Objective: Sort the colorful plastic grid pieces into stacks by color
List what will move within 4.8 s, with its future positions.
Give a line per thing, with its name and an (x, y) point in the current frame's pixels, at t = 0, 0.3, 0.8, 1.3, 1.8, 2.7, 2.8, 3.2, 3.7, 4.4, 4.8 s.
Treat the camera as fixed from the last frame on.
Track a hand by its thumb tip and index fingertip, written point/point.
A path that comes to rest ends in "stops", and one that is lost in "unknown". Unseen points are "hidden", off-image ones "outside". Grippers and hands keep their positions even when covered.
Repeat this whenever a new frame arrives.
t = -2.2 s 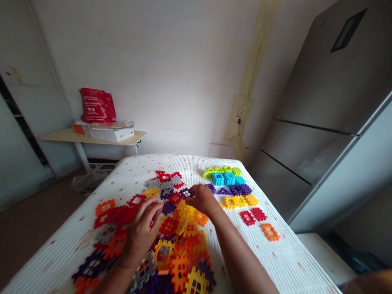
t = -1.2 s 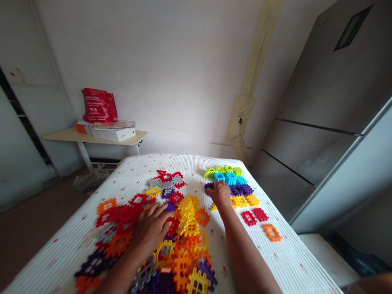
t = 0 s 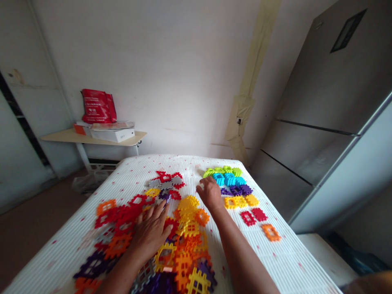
solid purple grid piece: (166, 199) (167, 197) (168, 206) (168, 205) (166, 207) (215, 173) (238, 173) (249, 186) stops
left hand: (167, 223)/(169, 204) (165, 218)/(167, 200) (161, 214)/(165, 208) (161, 213)/(159, 204) (156, 210)/(158, 205) (158, 211)/(158, 201) (157, 211)/(158, 202) (158, 210)/(158, 202) (158, 211)/(159, 203) (158, 210)/(160, 203) (166, 205)/(167, 204)
right hand: (200, 187)/(199, 184) (198, 187)/(197, 184) (179, 207)/(174, 206) (176, 207)/(175, 205) (173, 212)/(171, 207) (216, 179)/(216, 174) (238, 179)/(240, 174) (250, 190)/(251, 186) (248, 192)/(250, 187) (245, 186)/(246, 180) (226, 178)/(225, 173)

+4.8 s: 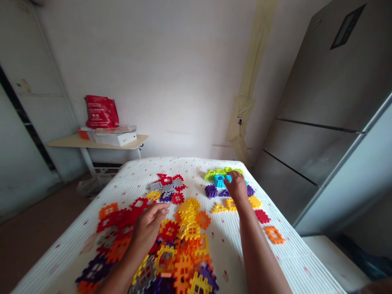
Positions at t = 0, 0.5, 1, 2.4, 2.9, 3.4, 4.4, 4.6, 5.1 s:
purple window grid piece: hidden hidden hidden hidden hidden hidden (165, 205) (163, 214) (166, 219)
purple open-frame grid piece: hidden hidden hidden hidden hidden hidden (158, 213) (158, 219) (156, 222)
purple open-frame grid piece: hidden hidden hidden hidden hidden hidden (156, 215) (156, 222) (155, 225)
left hand: (166, 208)/(168, 207) (150, 182)/(152, 181) (174, 189)/(172, 185) (171, 190)/(169, 183) (176, 190)/(174, 183) unknown
right hand: (226, 179)/(226, 174) (212, 182)/(210, 179) (209, 183)/(207, 179) (212, 183)/(209, 179) (213, 183)/(210, 179) (213, 183)/(210, 179) (179, 205)/(176, 202) (169, 213)/(172, 210) (180, 220)/(171, 218)

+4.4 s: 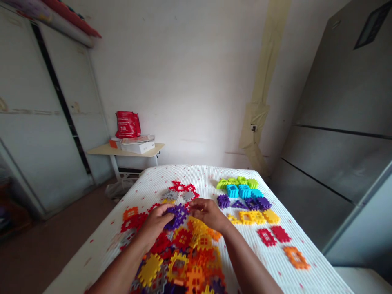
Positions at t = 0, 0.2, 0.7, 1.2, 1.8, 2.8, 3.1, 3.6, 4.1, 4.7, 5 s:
purple window grid piece: (179, 212) (178, 221) (181, 225) (177, 224) (182, 230) (221, 194) (224, 196) stops
purple open-frame grid piece: (173, 219) (172, 226) (167, 228) (162, 229) (175, 233) (169, 228) (172, 229) (174, 229) (175, 228) (177, 227) (179, 228)
purple open-frame grid piece: (171, 221) (171, 228) (169, 230) (164, 232) (173, 237) (168, 232) (172, 234) (173, 235) (174, 234) (175, 232) (174, 236)
left hand: (176, 213)/(178, 208) (174, 221)/(175, 213) (171, 229)/(172, 218) (168, 230)/(170, 217) (174, 233)/(178, 220) (171, 226)/(169, 218) (174, 227)/(172, 217) (176, 227)/(175, 218) (176, 229)/(175, 216) (175, 227)/(173, 220) (177, 228)/(175, 224)
right hand: (191, 214)/(189, 210) (182, 220)/(185, 218) (192, 228)/(184, 226) (189, 234)/(186, 218) (188, 229)/(181, 223) (219, 199)/(222, 191) (224, 199)/(228, 196) (225, 200)/(227, 197) (224, 201)/(227, 198) (188, 217)/(187, 214) (185, 226)/(180, 220)

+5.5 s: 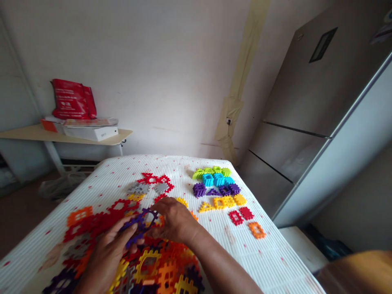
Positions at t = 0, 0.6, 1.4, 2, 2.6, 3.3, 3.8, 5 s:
purple open-frame grid piece: (148, 218) (152, 215) (224, 188) (224, 189) (224, 189) (224, 190) (224, 190) hidden
purple open-frame grid piece: (135, 230) (137, 230) (140, 229) (140, 230) (147, 226) (142, 223) (183, 185) (224, 189)
left hand: (142, 223)/(139, 216) (143, 224)/(140, 215) (144, 225)/(141, 214) (145, 225)/(141, 214) (141, 227)/(143, 214) (133, 222)/(136, 213) (135, 221)/(135, 210) (139, 221)/(138, 209)
right hand: (148, 233)/(149, 211) (158, 223)/(158, 213) (226, 191)/(226, 191) (226, 192)/(225, 191) (220, 187)/(219, 185) (143, 236)/(147, 220) (183, 194)/(185, 184) (228, 193)/(228, 192)

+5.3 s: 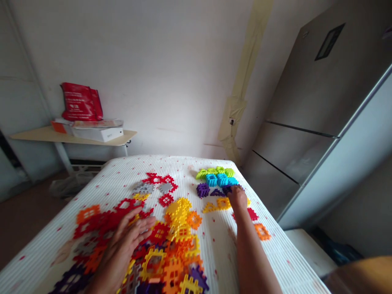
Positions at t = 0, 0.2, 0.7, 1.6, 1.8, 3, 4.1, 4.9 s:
purple triangular grid piece: hidden hidden hidden hidden hidden (155, 225) (154, 217) (157, 219)
left hand: (141, 219)/(140, 208) (131, 219)/(129, 210) (79, 220)/(85, 212) (83, 292)/(89, 269) (85, 288)/(96, 265) (128, 237)/(132, 224) (147, 220)/(148, 217) (151, 221)/(150, 220)
right hand: (231, 193)/(231, 191) (231, 188)/(230, 185) (229, 176)/(229, 174) (163, 239)/(163, 242) (162, 236)/(159, 238) (164, 218)/(163, 222) (163, 210)/(159, 210) (163, 218)/(161, 212)

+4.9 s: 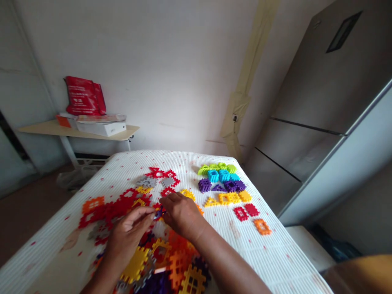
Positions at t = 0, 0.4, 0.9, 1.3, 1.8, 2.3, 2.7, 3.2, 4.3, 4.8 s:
purple triangular grid piece: (160, 211) (194, 197) (216, 187) stops
left hand: (154, 213)/(154, 211) (141, 211)/(140, 206) (141, 211)/(140, 207) (141, 212)/(141, 208) (141, 211)/(140, 208) (141, 211)/(140, 207) (141, 211)/(140, 208) (126, 208)/(126, 205) (118, 210)/(116, 205) (118, 209)/(116, 205)
right hand: (166, 210)/(164, 205) (222, 185)/(216, 181) (221, 185)/(217, 184) (220, 186)/(216, 185) (219, 187)/(215, 186) (219, 188)/(215, 186) (220, 185)/(215, 183) (169, 228)/(157, 234) (131, 254)/(139, 235) (175, 223)/(177, 208)

